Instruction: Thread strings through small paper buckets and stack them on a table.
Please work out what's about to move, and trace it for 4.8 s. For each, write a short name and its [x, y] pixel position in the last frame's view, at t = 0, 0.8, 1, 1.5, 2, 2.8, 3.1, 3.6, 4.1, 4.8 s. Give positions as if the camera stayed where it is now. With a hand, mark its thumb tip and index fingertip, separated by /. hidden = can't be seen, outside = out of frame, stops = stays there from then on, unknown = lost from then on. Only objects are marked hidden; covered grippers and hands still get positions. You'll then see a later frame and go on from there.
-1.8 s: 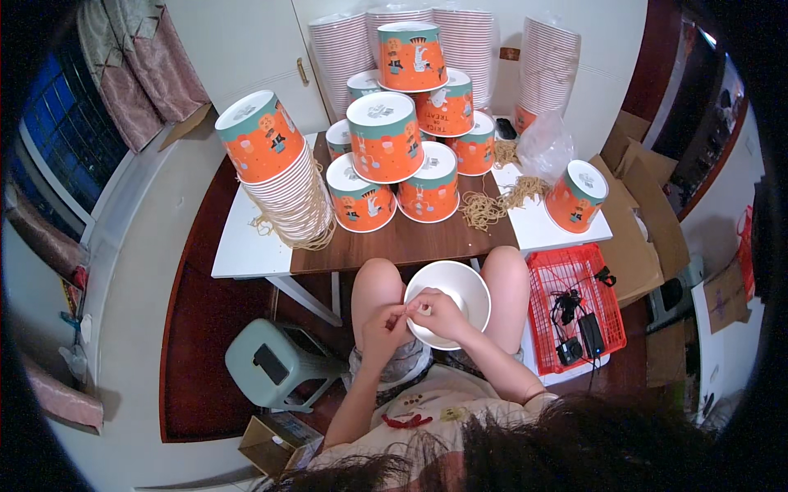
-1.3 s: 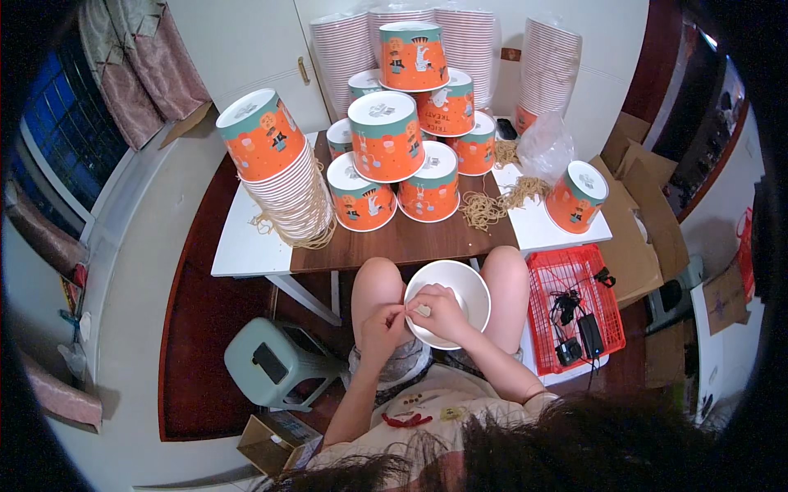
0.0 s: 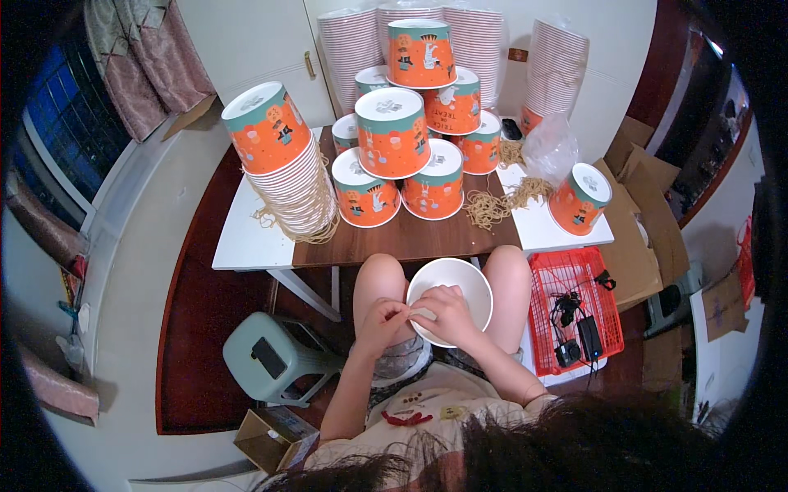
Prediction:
tan twine string: [410, 311] [412, 308] [412, 308] [411, 308] [412, 311] [405, 348] [405, 351] [402, 359] [403, 366] [399, 378]
left hand: [407, 313]/[408, 312] [410, 312]/[408, 308] [409, 312]/[406, 309] [404, 305]/[404, 303] [399, 304]/[398, 304] [396, 342]/[401, 344] [401, 348]/[401, 352] [401, 373]/[399, 376] [398, 378]/[398, 382] [405, 348]/[404, 357]
right hand: [415, 317]/[416, 309] [418, 310]/[419, 307] [418, 310]/[417, 310] [417, 312]/[418, 312] [425, 317]/[424, 317] [410, 387]/[401, 375] [406, 392]/[398, 384] [399, 406]/[396, 400] [399, 414]/[400, 408] [399, 430]/[394, 423]

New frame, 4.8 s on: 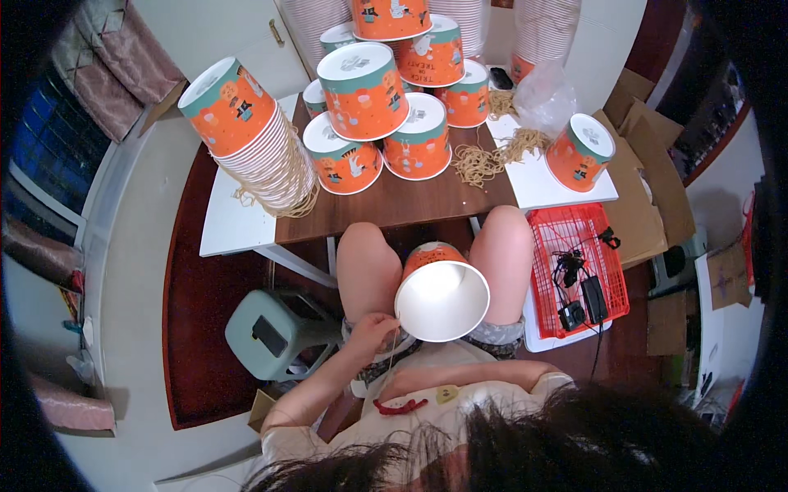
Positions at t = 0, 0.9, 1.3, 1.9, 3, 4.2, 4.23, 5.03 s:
orange and teal paper bucket: [441, 294] [419, 312] [431, 315] [434, 319] [433, 312] stops
tan twine string: [393, 353] [429, 294] [485, 325] [453, 318] [448, 322] [445, 322] [445, 323] [421, 333]
left hand: [398, 321]/[398, 330] [407, 269]/[407, 265] [478, 294]/[479, 289] [433, 328]/[440, 317] [430, 318]/[436, 313] [427, 328]/[436, 316] [429, 330]/[438, 322] [409, 342]/[405, 337]
right hand: [395, 409]/[390, 401] [557, 374]/[544, 377] [512, 355]/[499, 363] [502, 279]/[491, 267] [483, 289]/[469, 283] [470, 295]/[458, 288] [471, 294]/[459, 287] [443, 323]/[440, 311]

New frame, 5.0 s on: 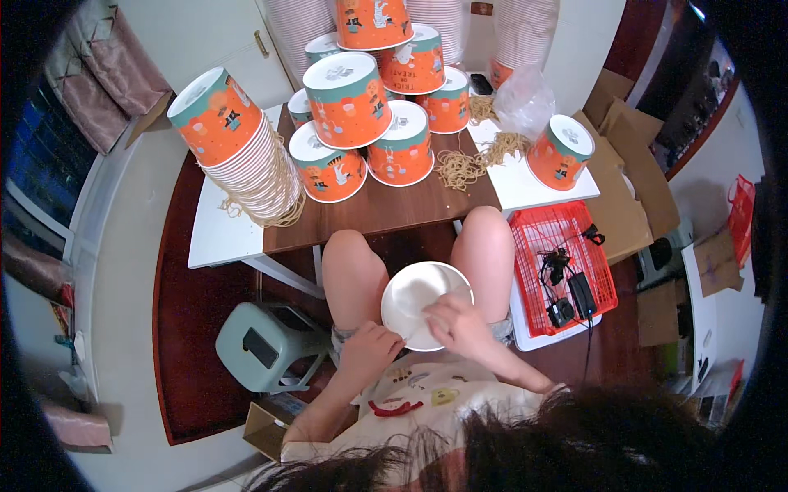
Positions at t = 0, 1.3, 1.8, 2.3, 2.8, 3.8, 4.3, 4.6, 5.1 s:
orange and teal paper bucket: [426, 304] [428, 305] [427, 306] [430, 298] [427, 290] stops
tan twine string: [412, 335] [387, 331] [387, 327] [378, 322] [388, 298] [398, 296] [393, 284] stops
left hand: [401, 344]/[396, 340] [379, 335]/[373, 332] [381, 331]/[379, 322] [362, 325]/[361, 322] [373, 299]/[374, 302] [391, 302]/[389, 300] [394, 299]/[397, 297] [391, 296]/[392, 301] [380, 293]/[383, 297]
right hand: [434, 323]/[430, 312] [397, 324]/[398, 321] [393, 325]/[393, 319] [412, 344]/[403, 319] [394, 313]/[389, 293] [403, 286]/[398, 280] [394, 274]/[390, 269] [399, 289]/[400, 287] [391, 320]/[390, 315]

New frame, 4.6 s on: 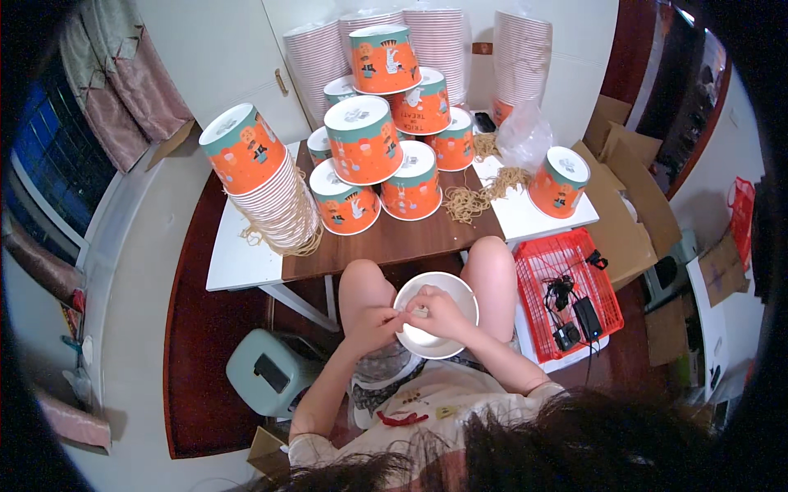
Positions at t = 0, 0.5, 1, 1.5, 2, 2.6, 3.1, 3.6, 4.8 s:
tan twine string: [405, 315] [401, 313] [401, 325] [397, 329] [395, 332] [397, 329] stops
left hand: [403, 320]/[404, 325] [392, 318]/[395, 322] [396, 325]/[390, 326] [390, 327]/[384, 329] [388, 337]/[387, 331] [394, 333]/[394, 326] stops
right hand: [410, 313]/[411, 312] [402, 342]/[402, 337] [401, 330]/[402, 324] stops

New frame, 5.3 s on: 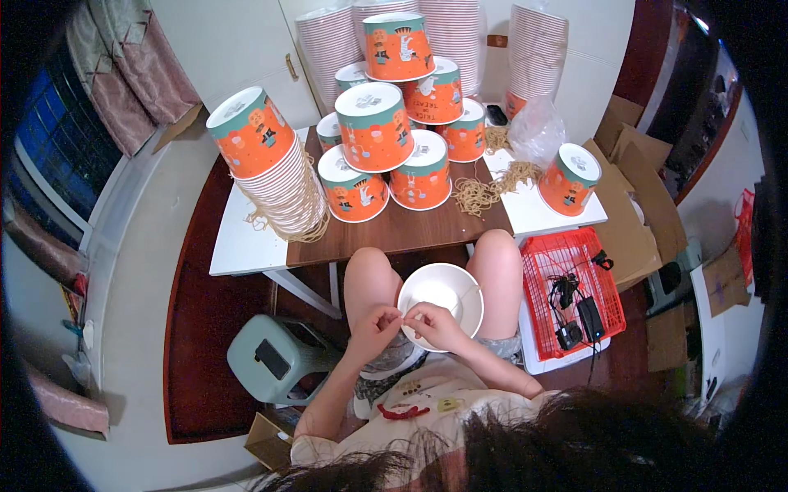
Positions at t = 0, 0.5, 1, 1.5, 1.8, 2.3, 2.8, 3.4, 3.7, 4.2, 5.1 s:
orange and teal paper bucket: [441, 306] [443, 305] [443, 304] [440, 311] [440, 310] [443, 311] [443, 311] [440, 320] [441, 321] [438, 324] [229, 86]
tan twine string: [404, 320] [400, 319] [403, 322] [406, 297] [405, 305] [406, 347] [402, 367] [399, 377] [398, 377] [401, 368] [244, 157]
left hand: [399, 322]/[399, 317] [393, 310]/[394, 307] [383, 311]/[380, 302] [408, 315]/[404, 303] [407, 314]/[402, 309] [393, 337]/[389, 333] [402, 356]/[407, 360] [399, 362]/[402, 365] [399, 357]/[402, 361] [399, 331]/[391, 327] [202, 132]/[200, 129]
right hand: [408, 321]/[408, 320] [411, 324]/[410, 322] [421, 330]/[420, 327] [410, 303]/[406, 293] [412, 306]/[404, 294] [426, 376]/[415, 363] [414, 410]/[404, 402] [411, 414]/[398, 409] [415, 417]/[395, 412] [420, 411]/[402, 402] [277, 187]/[276, 180]

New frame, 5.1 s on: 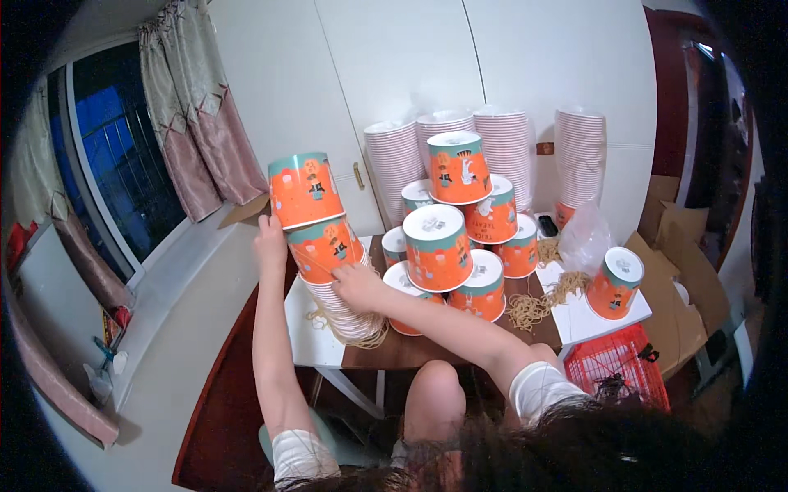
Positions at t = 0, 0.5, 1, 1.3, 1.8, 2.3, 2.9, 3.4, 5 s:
orange and teal paper bucket: [304, 191] [315, 236] [323, 232] stops
orange and teal paper bucket: [437, 248] [437, 248] [438, 248] [425, 261] [460, 400] [475, 410] [471, 408] [475, 407] [482, 361]
tan twine string: [314, 261] [367, 272] hidden hidden hidden hidden hidden hidden hidden
tan twine string: hidden hidden hidden hidden [516, 311] [530, 290] [554, 225] [580, 240] [510, 304]
left hand: [275, 228]/[274, 225] [288, 252]/[277, 235] [344, 252]/[329, 224] [381, 310]/[367, 269] [424, 381]/[424, 374] [445, 396]/[441, 392] [441, 392]/[439, 381] [425, 408]/[424, 401] [427, 345]/[432, 335]
right hand: [343, 294]/[342, 287] [381, 309]/[372, 299] [444, 246]/[445, 232] [447, 243]/[450, 233] [518, 321]/[520, 317] [531, 260]/[530, 261] [564, 115]/[561, 111] [591, 64]/[580, 57] [527, 334]/[521, 284]

